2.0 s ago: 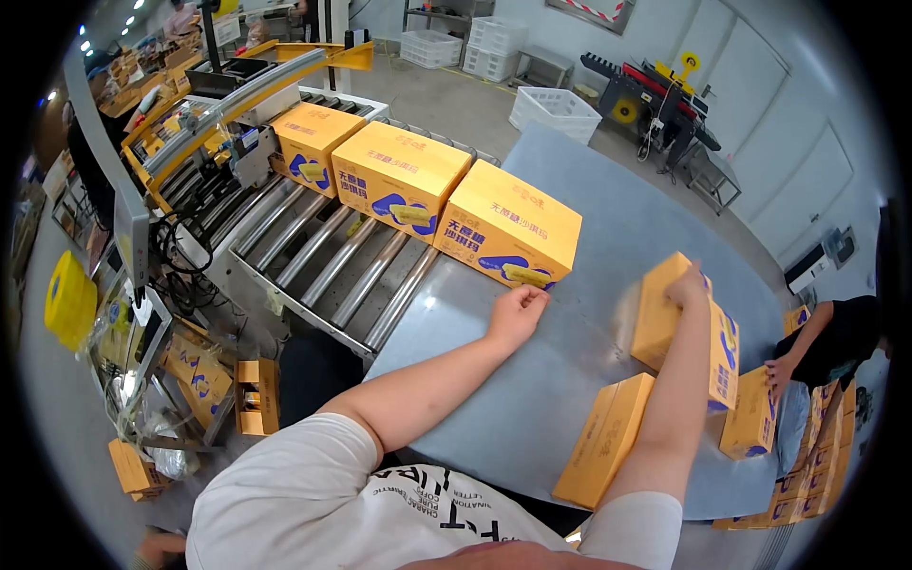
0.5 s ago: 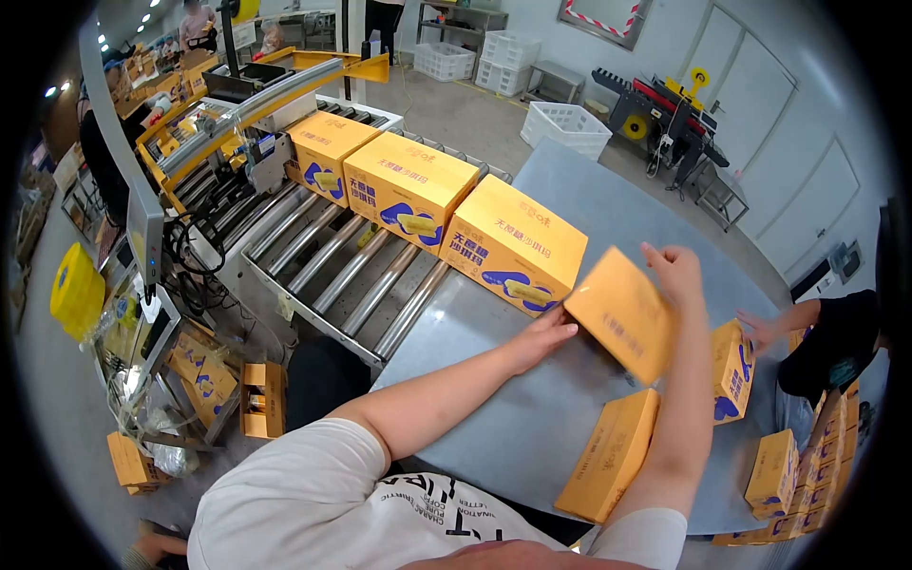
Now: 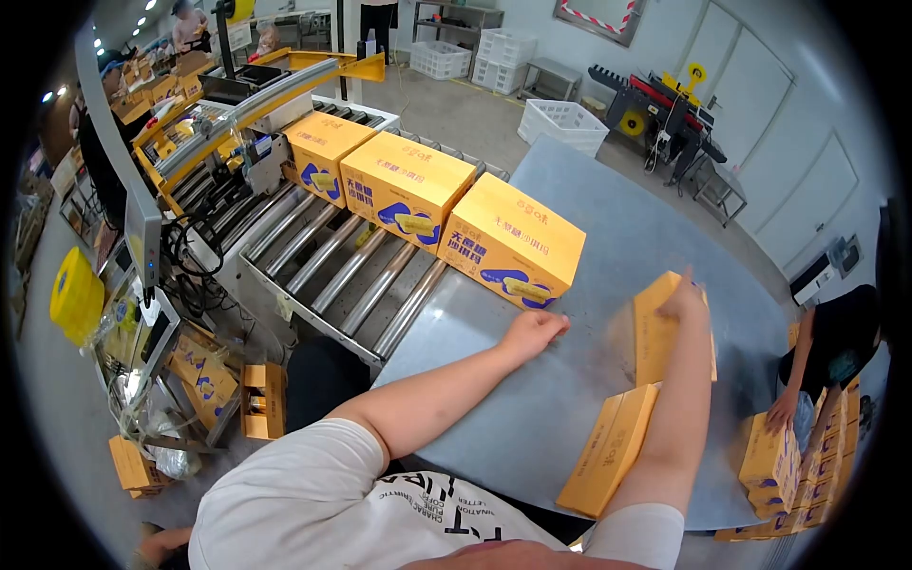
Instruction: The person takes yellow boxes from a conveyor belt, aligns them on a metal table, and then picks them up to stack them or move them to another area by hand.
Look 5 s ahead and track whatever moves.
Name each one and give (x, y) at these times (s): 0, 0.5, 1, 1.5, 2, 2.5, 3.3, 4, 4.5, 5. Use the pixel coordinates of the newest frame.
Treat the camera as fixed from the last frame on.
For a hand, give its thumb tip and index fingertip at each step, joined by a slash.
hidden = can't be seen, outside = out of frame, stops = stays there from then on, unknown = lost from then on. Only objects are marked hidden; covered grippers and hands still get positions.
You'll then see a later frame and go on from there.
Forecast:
yellow snack box: (665, 328) (723, 367) stops
yellow snack box: (510, 242) (510, 242) (510, 242) (633, 300) (685, 318) stops
yellow snack box: (406, 188) (406, 188) (406, 188) (406, 188) (406, 188) (406, 188) (616, 299) (690, 343) (717, 367) (717, 367)
yellow snack box: (326, 154) (326, 154) (326, 154) (326, 154) (326, 154) (326, 154) (326, 154) (326, 154) (326, 154) (614, 307)
left hand: (565, 321)/(567, 329) (565, 324)/(575, 325) (557, 314)/(571, 319) (555, 313)/(570, 317) (531, 294)/(544, 300) stops
right hand: (661, 317)/(690, 271) (650, 291)/(673, 270) (635, 262)/(647, 253) (616, 290)/(647, 231) (600, 258)/(624, 237) (627, 248)/(640, 248) (590, 289)/(615, 230) (688, 305)/(714, 278) (651, 258)/(659, 252) (586, 303)/(599, 239)

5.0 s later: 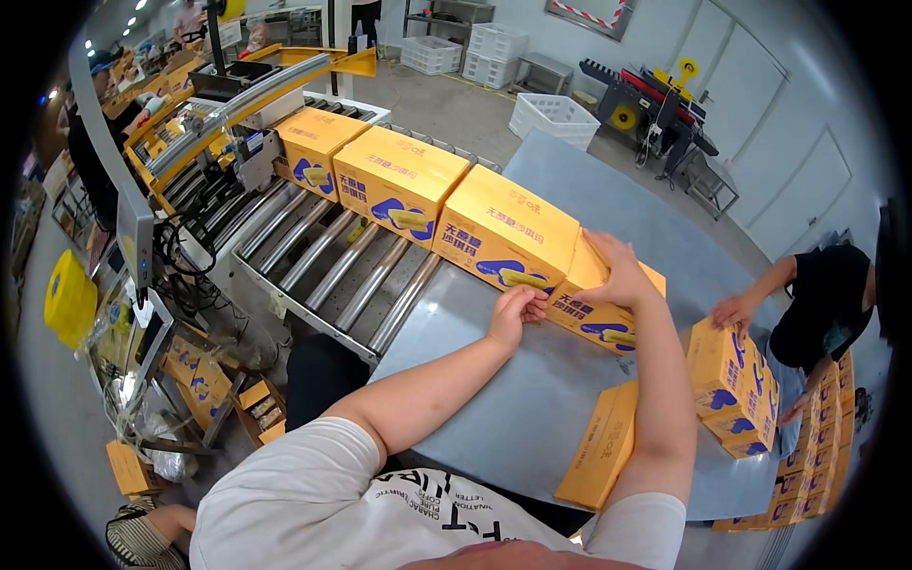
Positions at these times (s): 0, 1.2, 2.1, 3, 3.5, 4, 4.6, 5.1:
yellow snack box: (610, 299) (733, 378) (733, 378) (733, 378) (733, 378) (733, 378) (733, 378) hidden
yellow snack box: (509, 231) (509, 231) (636, 284) (702, 339) stops
left hand: (528, 291)/(543, 296) (529, 292)/(544, 297) (557, 314)/(567, 299) (558, 316)/(569, 314) (560, 319)/(570, 318) stops
right hand: (581, 296)/(593, 232) (644, 269)/(659, 259) (600, 278)/(628, 222) (648, 280)/(662, 269) (615, 298)/(630, 282) unknown

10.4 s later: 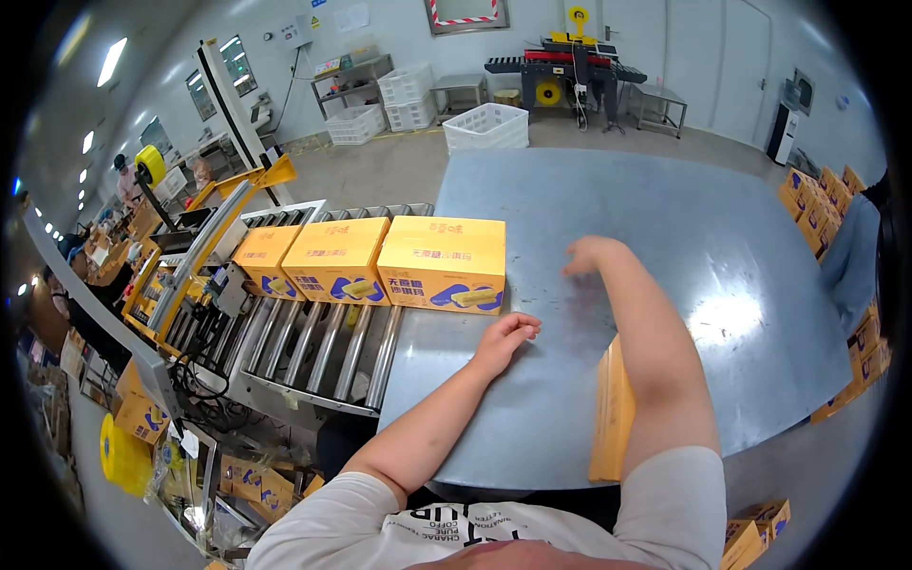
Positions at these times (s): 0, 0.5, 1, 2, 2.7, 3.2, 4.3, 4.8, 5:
yellow snack box: (443, 264) (443, 264) (443, 264) (443, 264) (560, 258) (637, 240) stops
yellow snack box: (339, 261) (339, 261) (339, 261) (339, 261) (339, 261) (339, 261) (498, 264) (622, 251) (622, 251)
yellow snack box: (268, 261) (268, 261) (268, 261) (268, 261) (268, 261) (268, 261) (268, 261) (441, 261) (446, 270)
left hand: (529, 329)/(538, 324) (536, 332)/(541, 326) (540, 334)/(542, 329) (541, 335)/(542, 331) (542, 337)/(542, 333) (542, 337)/(541, 334) (544, 338)/(544, 334) (459, 293)/(454, 294) (428, 285)/(424, 281)
right hand: (566, 276)/(572, 252) (566, 275)/(571, 251) (566, 274)/(570, 250) (562, 241)/(565, 223) (543, 265)/(538, 205) (586, 231)/(605, 203) (540, 271)/(536, 213) (474, 231)/(487, 216) (471, 221)/(484, 219)

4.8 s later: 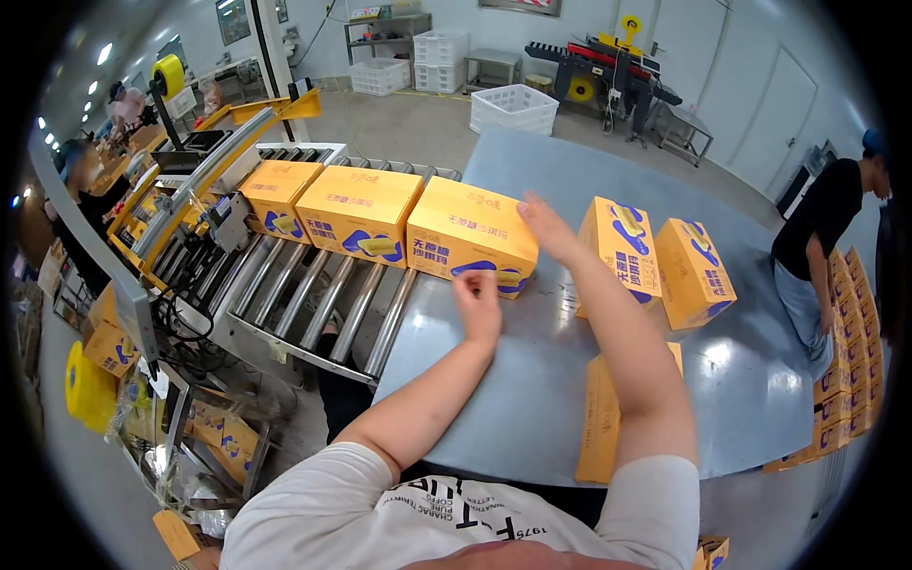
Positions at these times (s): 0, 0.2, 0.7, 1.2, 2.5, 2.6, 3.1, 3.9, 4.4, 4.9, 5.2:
yellow snack box: (473, 235) (481, 247) (594, 242) (695, 264) stops
yellow snack box: (361, 214) (361, 214) (361, 214) (485, 238) (650, 264) (726, 284) stops
yellow snack box: (279, 197) (279, 197) (279, 197) (279, 197) (279, 197) (279, 197) (480, 238) (627, 262) (682, 274) stops
yellow snack box: hidden hidden (273, 195) (273, 195) (273, 195) (273, 195) (273, 195) (273, 195) (273, 195) (482, 236) (477, 237)
left hand: (486, 272)/(478, 272) (458, 258)/(449, 252) (519, 286)/(520, 287) (494, 270)/(495, 279) (518, 283)/(526, 286) (516, 282)/(525, 285) (458, 266)/(460, 269) (531, 298)/(535, 298) (509, 280)/(519, 284) (489, 274)/(496, 277) (461, 272)/(461, 269)
right hand: (514, 213)/(525, 200) (524, 204)/(532, 205) (533, 234)/(559, 230) (556, 205)/(559, 202) (594, 239)/(599, 230) (580, 227)/(587, 225) (546, 211)/(544, 202) (582, 235)/(577, 229) (595, 240)/(601, 230) (554, 214)/(553, 206) (542, 216)/(537, 203)

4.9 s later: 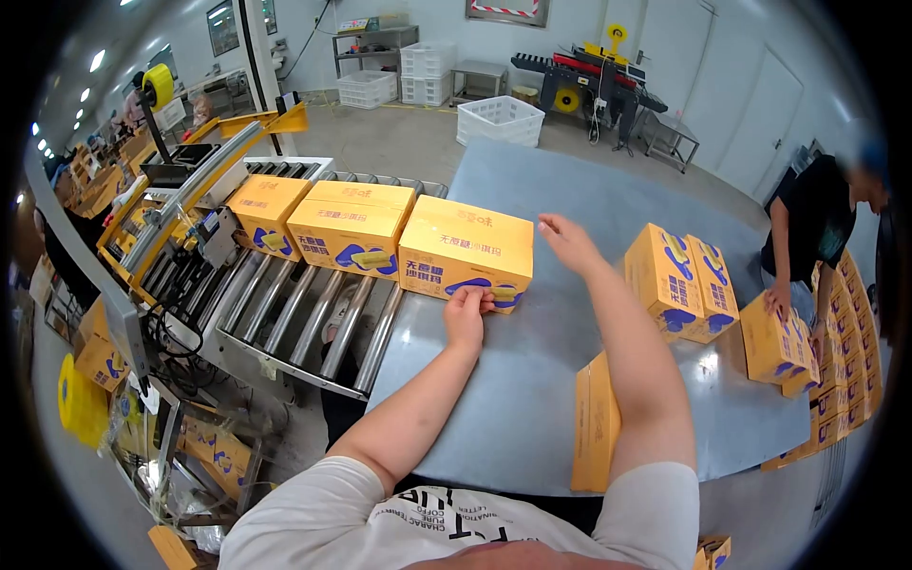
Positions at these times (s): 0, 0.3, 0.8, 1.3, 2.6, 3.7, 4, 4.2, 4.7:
yellow snack box: (467, 252) (464, 254) (527, 281) (630, 270) (758, 322) stops
yellow snack box: (352, 228) (352, 228) (352, 228) (352, 228) (506, 262) (623, 275) (691, 305) stops
yellow snack box: (268, 214) (268, 214) (268, 214) (268, 214) (268, 214) (268, 214) (268, 214) (268, 214) (582, 274)
left hand: (476, 288)/(484, 291) (449, 286)/(449, 284) (493, 291)/(478, 265) (500, 295)/(508, 293) (478, 287)/(489, 289) (479, 288)/(490, 290) (478, 288)/(490, 289) (482, 290)/(493, 291) (496, 296)/(505, 309)
right hand: (540, 226)/(539, 218) (529, 229)/(524, 216) (493, 276)/(496, 235) (621, 248)/(636, 225) (550, 217)/(554, 213) (609, 254)/(630, 220) (658, 239)/(670, 213) (595, 228)/(601, 215) (546, 286)/(550, 221)

